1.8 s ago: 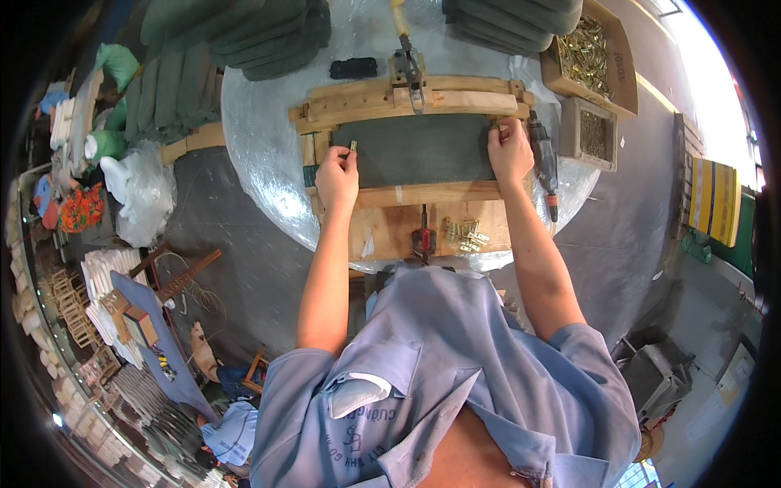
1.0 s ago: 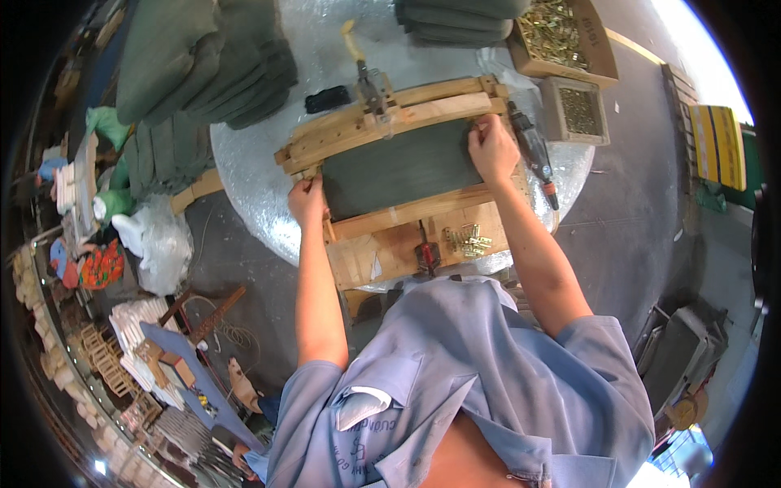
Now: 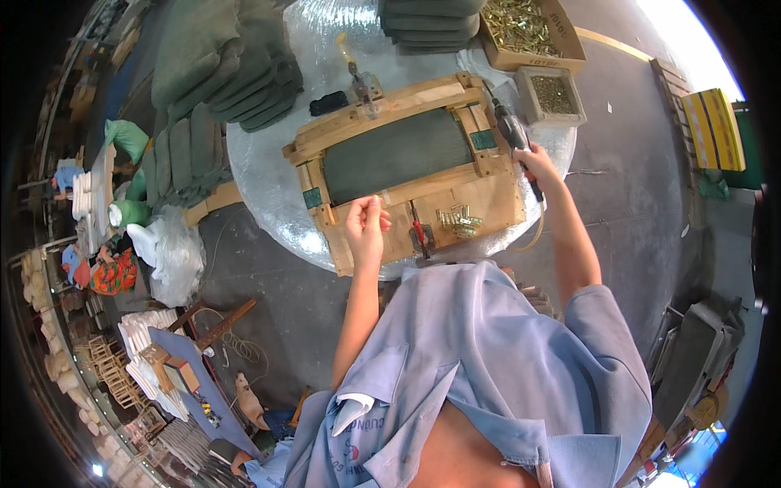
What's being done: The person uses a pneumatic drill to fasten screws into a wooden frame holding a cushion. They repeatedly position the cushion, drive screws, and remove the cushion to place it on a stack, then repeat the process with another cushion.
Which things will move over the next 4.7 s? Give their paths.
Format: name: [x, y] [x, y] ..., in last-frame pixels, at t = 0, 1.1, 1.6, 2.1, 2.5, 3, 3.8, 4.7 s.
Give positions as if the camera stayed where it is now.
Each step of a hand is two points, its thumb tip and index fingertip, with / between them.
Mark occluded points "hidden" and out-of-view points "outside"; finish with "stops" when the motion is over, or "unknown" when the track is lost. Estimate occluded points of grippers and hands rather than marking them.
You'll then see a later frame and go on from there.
pneumatic screwdriver: [514, 135] [534, 216] [594, 138] [592, 132] [616, 161] [576, 221] [544, 230] [543, 227]
left hand: [376, 199]/[382, 202] [480, 189]/[483, 203] [384, 220]/[389, 227] [395, 213]/[401, 221] [415, 178]/[425, 187] [442, 121]/[462, 147] [370, 167]/[412, 164] [387, 168]/[421, 169]
right hand: [515, 158]/[516, 150] [517, 211]/[536, 179] [583, 117]/[601, 119] [578, 112]/[595, 112] [606, 146]/[624, 137] [580, 227]/[598, 183] [526, 231]/[542, 187] [519, 226]/[536, 187]

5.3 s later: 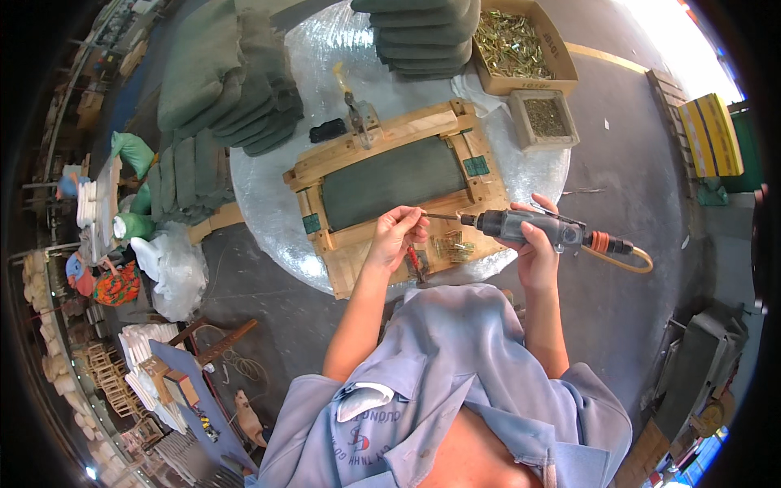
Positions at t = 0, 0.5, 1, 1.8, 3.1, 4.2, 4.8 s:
pneumatic screwdriver: [537, 229] [545, 181] [514, 142] [507, 140] [542, 173] [509, 150] [517, 154]
left hand: [415, 210]/[421, 213] [434, 178]/[436, 174] [442, 172]/[453, 151] [443, 173]/[456, 151] [437, 150]/[447, 150] [455, 147]/[440, 157] [457, 148]/[443, 157]
right hand: [525, 225]/[532, 195] [522, 172]/[542, 151] [486, 141]/[504, 118] [477, 141]/[491, 118] [526, 169]/[550, 146] [481, 147]/[502, 126] [487, 150]/[515, 129]

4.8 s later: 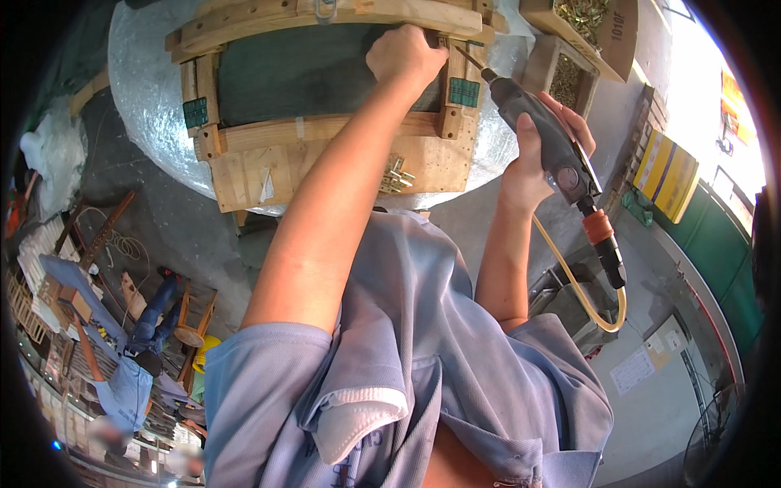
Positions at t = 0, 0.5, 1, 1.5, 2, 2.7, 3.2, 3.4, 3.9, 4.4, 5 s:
pneumatic screwdriver: [552, 144] [536, 120] [547, 108] [552, 74] [524, 297] [515, 296] [540, 220] [545, 140] [540, 112] [557, 63] [505, 254]
left hand: [445, 51]/[418, 51] [441, 50]/[419, 52] [444, 49]/[421, 53] [356, 49]/[394, 53] [308, 81]/[387, 74] [374, 116]/[384, 125] [363, 72]/[383, 87] [327, 53]/[338, 69] [330, 55]/[340, 72] [332, 57]/[341, 74] [244, 97]/[317, 92]
right hand: [518, 112]/[567, 110] [503, 94]/[548, 87] [504, 73]/[552, 68] [502, 56]/[537, 42] [497, 286]/[549, 259] [494, 283]/[544, 271] [513, 184]/[560, 179] [516, 110]/[555, 106] [508, 84]/[544, 75] [510, 44]/[536, 33] [473, 233]/[526, 213]

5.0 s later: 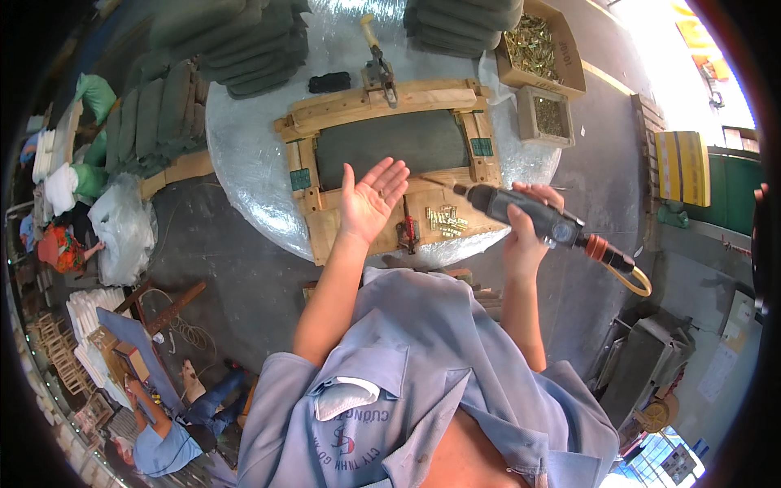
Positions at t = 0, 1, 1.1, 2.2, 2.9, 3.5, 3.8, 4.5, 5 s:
pneumatic screwdriver: [535, 216] [443, 270] [443, 269] [318, 138] [304, 135] [313, 155] [330, 219] [331, 250] [341, 207]
left hand: [343, 163]/[390, 160] [349, 203]/[358, 204] [348, 201]/[357, 203] [330, 177]/[332, 154] [335, 172]/[335, 152] [279, 179]/[300, 171] [265, 180]/[300, 163] [307, 183]/[321, 189] [303, 181]/[312, 181]
right hand: [508, 207]/[535, 185] [451, 255]/[487, 224] [450, 253]/[486, 222] [337, 144]/[352, 116] [322, 141]/[333, 118] [323, 153]/[336, 126] [347, 205]/[373, 170] [354, 225]/[385, 191] [369, 196]/[397, 162]

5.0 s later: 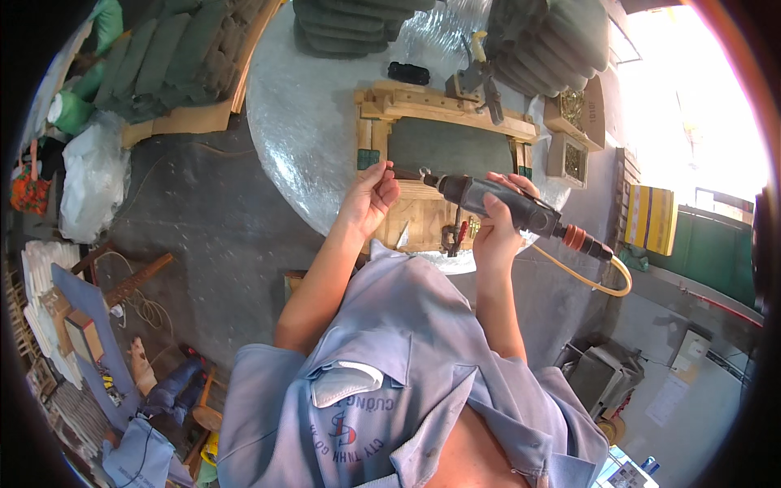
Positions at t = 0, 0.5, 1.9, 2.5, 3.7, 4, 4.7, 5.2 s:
pneumatic screwdriver: [510, 205] [470, 143] [560, 251] [541, 193] stops
wooden jig pressure rail: [420, 190] [420, 190] [420, 190] [420, 190] [420, 190] [420, 190] [420, 190] [445, 196]
left hand: [379, 163]/[388, 165] [393, 151]/[356, 134] [383, 151]/[349, 136] [374, 150]/[340, 147] [387, 138]/[355, 136] [391, 139]/[358, 136] [387, 142]/[355, 139] [447, 214]/[448, 193]
right hand: [488, 198]/[515, 176] [443, 138]/[466, 120] [572, 256]/[562, 246] [550, 203]/[535, 194] [475, 12]/[474, 22] [550, 103]/[542, 107] [450, 269]/[447, 270] [457, 203]/[459, 193]

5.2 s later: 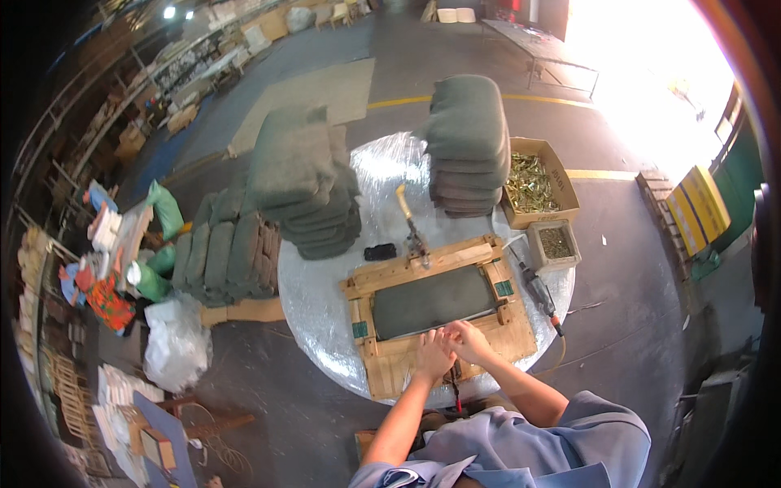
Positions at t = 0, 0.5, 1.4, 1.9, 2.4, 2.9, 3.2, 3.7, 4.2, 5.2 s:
dark green cushion: [432, 301] [432, 301] [432, 301] [432, 301] [432, 301] [432, 301] [432, 301] [430, 301] [433, 296] [419, 208]
wooden hold-down bar: [423, 267] [423, 267] [422, 336] [326, 375] [328, 341] [327, 326] [324, 326] [328, 328] [328, 328] hidden
left hand: [452, 351]/[447, 334] [457, 345]/[447, 326] [388, 375]/[366, 373] [351, 391]/[342, 405] [337, 347]/[319, 358] [339, 340]/[318, 343] [338, 338]/[321, 346] [390, 356]/[366, 347] [414, 382]/[389, 371] [415, 263]/[387, 242]
right hand: [447, 340]/[449, 331] [479, 308]/[480, 303] [474, 294]/[471, 293] [417, 259]/[419, 258] [415, 210]/[422, 210] [416, 212]/[414, 203] [457, 311]/[460, 300] [487, 302]/[487, 318] [479, 287]/[479, 296] [502, 296]/[493, 272]

